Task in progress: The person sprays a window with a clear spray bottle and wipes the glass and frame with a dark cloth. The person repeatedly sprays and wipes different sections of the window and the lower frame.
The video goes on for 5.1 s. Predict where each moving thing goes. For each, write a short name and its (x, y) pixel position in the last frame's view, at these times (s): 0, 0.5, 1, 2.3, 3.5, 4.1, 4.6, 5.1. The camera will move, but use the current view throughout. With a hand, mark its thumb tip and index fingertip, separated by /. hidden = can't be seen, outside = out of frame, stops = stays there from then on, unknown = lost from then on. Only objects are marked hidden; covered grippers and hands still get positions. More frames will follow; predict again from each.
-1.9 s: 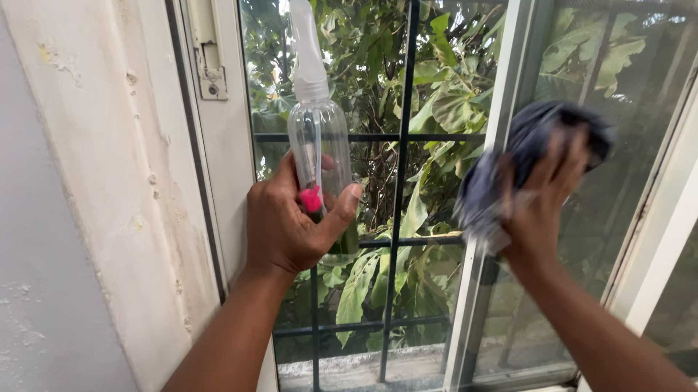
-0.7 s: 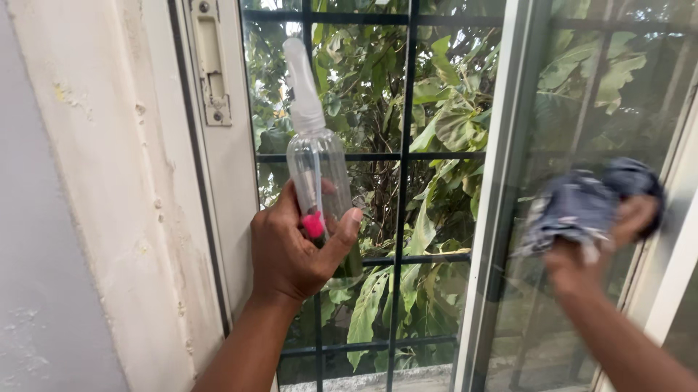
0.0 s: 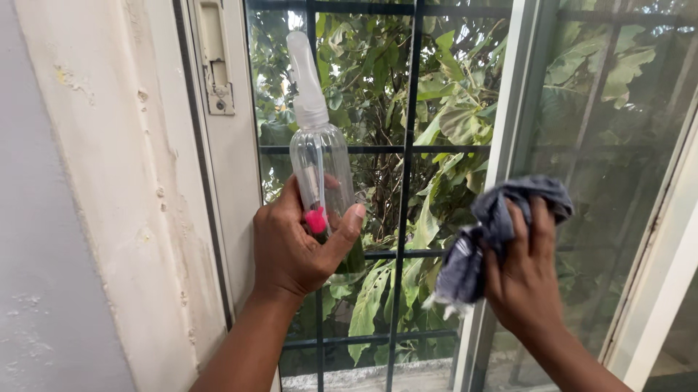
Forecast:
clear spray bottle: (321, 164) (323, 176) (326, 183) (324, 192) (330, 194) (328, 195) (331, 208) (349, 182)
dark blue-grey cloth: (496, 231) (548, 232) (603, 228) (514, 223) (562, 229) (606, 228) (389, 215) (371, 258)
left hand: (359, 208)/(334, 185) (359, 217)/(334, 193) (362, 223)/(335, 194) (356, 239)/(329, 209) (360, 243)/(327, 212) (361, 241)/(333, 212) (360, 244)/(337, 229) (366, 224)/(345, 189)
right hand: (488, 247)/(507, 206) (539, 251)/(576, 204) (561, 248)/(595, 209) (486, 242)/(547, 194) (540, 251)/(545, 218) (578, 235)/(626, 209) (378, 239)/(416, 196) (338, 311)/(363, 221)

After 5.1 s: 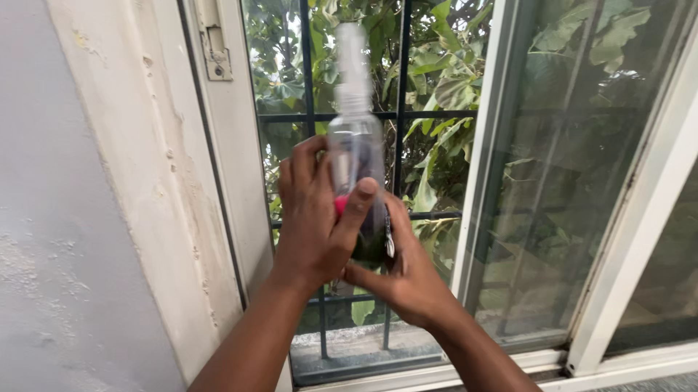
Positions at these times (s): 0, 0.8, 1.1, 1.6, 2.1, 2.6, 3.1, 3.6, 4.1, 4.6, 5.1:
clear spray bottle: (356, 152) (466, 143) (453, 137) (448, 138) (464, 141) (474, 143) (478, 143) (504, 144) (497, 150) (447, 140) (333, 116)
dark blue-grey cloth: (376, 223) (320, 202) (316, 190) (329, 132) (343, 168) (361, 224) (355, 216) (340, 204) (352, 221) (360, 203) (379, 195)
left hand: (372, 190)/(351, 159) (310, 216)/(287, 166) (304, 193)/(307, 141) (300, 148)/(290, 90) (315, 174)/(310, 121) (343, 224)/(350, 184) (317, 206)/(346, 173) (302, 199)/(326, 159) (309, 203)/(349, 172) (388, 233)/(374, 185) (353, 185)/(346, 160)
right hand: (346, 271)/(368, 190) (433, 218)/(477, 171) (416, 207)/(473, 172) (410, 204)/(472, 172) (425, 209)/(488, 177) (435, 211)/(496, 177) (442, 213)/(502, 178) (461, 205)/(519, 177) (453, 212)/(514, 183) (413, 225)/(468, 185) (332, 243)/(373, 181)

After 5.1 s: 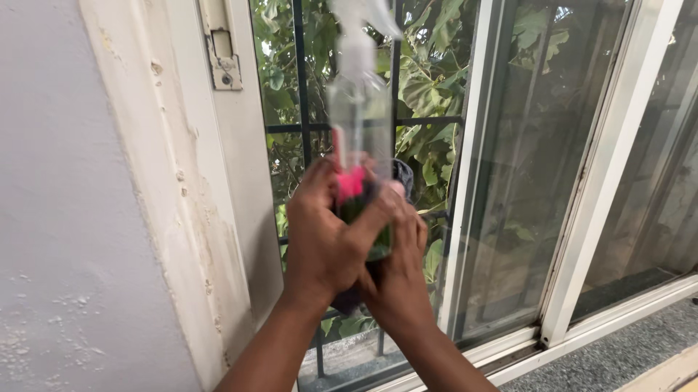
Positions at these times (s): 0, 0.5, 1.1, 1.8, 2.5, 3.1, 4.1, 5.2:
clear spray bottle: (361, 125) (323, 120) (323, 125) (324, 133) (313, 139) (315, 175) (321, 173) (310, 170)
dark blue-grey cloth: (393, 201) (417, 177) (453, 208) (546, 140) (468, 187) (491, 178) (543, 193) (416, 175)
left hand: (393, 193)/(372, 169) (356, 183)/(323, 178) (361, 187)/(333, 181) (364, 189)/(337, 180) (356, 190)/(333, 176) (359, 223)/(333, 203) (360, 220)/(336, 202) (349, 216)/(321, 202)
right hand: (346, 255)/(389, 187) (405, 181)/(446, 153) (452, 225)/(470, 182) (532, 152)/(570, 136) (461, 198)/(499, 164) (471, 191)/(506, 164) (537, 197)/(576, 183) (404, 199)/(440, 161)

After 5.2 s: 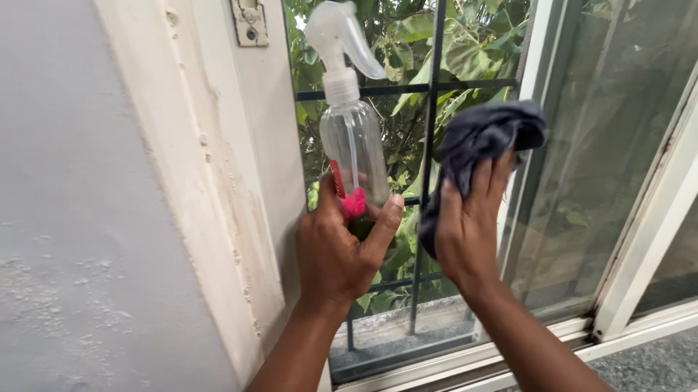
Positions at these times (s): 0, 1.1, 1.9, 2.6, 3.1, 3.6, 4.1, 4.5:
clear spray bottle: (354, 144) (522, 140) (560, 161) (564, 130) (557, 137) (551, 147) (539, 150) (542, 151)
dark blue-grey cloth: (474, 152) (409, 182) (384, 145) (380, 217) (391, 203) (402, 248) (411, 217) (427, 212)
left hand: (398, 198)/(365, 180) (405, 206)/(376, 157) (393, 160)/(365, 97) (387, 233)/(366, 172) (408, 214)/(374, 156) (393, 249)/(396, 202) (426, 234)/(396, 166) (420, 222)/(437, 188)
right hand: (458, 180)/(506, 135) (478, 227)/(482, 192) (528, 231)/(527, 207) (536, 205)/(556, 185) (531, 207)/(550, 186) (526, 211)/(547, 189) (519, 218)/(541, 194) (520, 219)/(542, 194)

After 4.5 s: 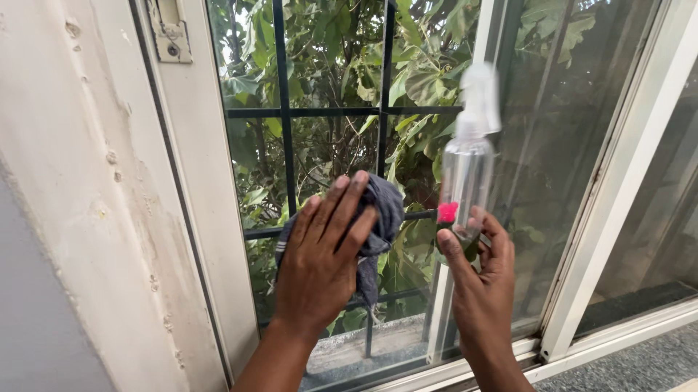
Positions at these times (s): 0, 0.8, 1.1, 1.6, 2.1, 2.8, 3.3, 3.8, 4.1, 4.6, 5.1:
clear spray bottle: (467, 171) (340, 162) (335, 169) (310, 151) (311, 154) (305, 148) (303, 151) (302, 151) (308, 153) (310, 157) (296, 151)
dark blue-grey cloth: (360, 229) (365, 221) (369, 205) (369, 220) (399, 206) (517, 165) (553, 146) (468, 167) (491, 165) (459, 145) (351, 161)
left hand: (355, 239)/(368, 205) (356, 229)/(336, 221) (353, 229)/(313, 234) (343, 208)/(304, 205) (346, 210)/(303, 206) (351, 202)/(318, 197) (353, 202)/(322, 197) (353, 204)/(321, 198) (356, 203)/(322, 199) (351, 207)/(319, 206) (336, 201)/(329, 190)
right hand: (448, 235)/(471, 212) (333, 260)/(352, 210) (316, 270)/(362, 203) (369, 234)/(394, 197) (389, 221)/(411, 189) (516, 169)/(554, 148) (554, 161)/(580, 135) (466, 189)/(489, 148) (475, 177)/(513, 130) (445, 163)/(479, 116) (323, 280)/(348, 187)

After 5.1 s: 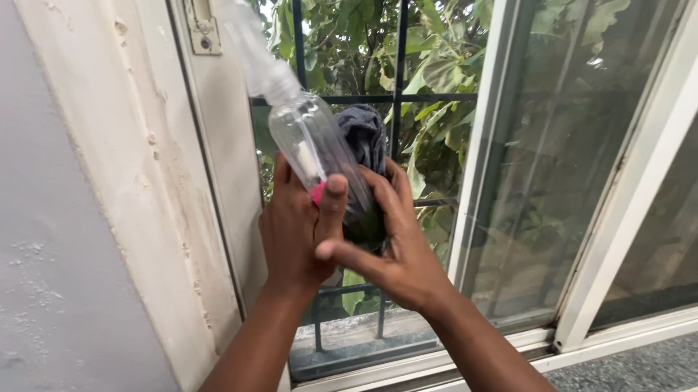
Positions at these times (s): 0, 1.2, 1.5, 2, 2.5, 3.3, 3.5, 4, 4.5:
clear spray bottle: (311, 136) (486, 112) (482, 116) (490, 120) (493, 124) (472, 126) (422, 121) (355, 120) (331, 141)
dark blue-grey cloth: (360, 147) (333, 214) (336, 223) (334, 259) (351, 235) (378, 189) (372, 208) (395, 203) (430, 202)
left hand: (344, 182)/(340, 173) (314, 206)/(336, 146) (336, 220)/(310, 155) (320, 244)/(307, 184) (361, 243)/(369, 175) (365, 178)/(381, 158) (385, 187)/(389, 159) (397, 162)/(374, 163) (365, 178)/(335, 161)
right hand: (331, 252)/(358, 170) (458, 186)/(494, 144) (452, 188)/(486, 148) (450, 192)/(488, 156) (454, 195)/(491, 158) (433, 214)/(473, 165) (398, 222)/(445, 161) (345, 235)/(428, 151) (399, 197)/(422, 146)

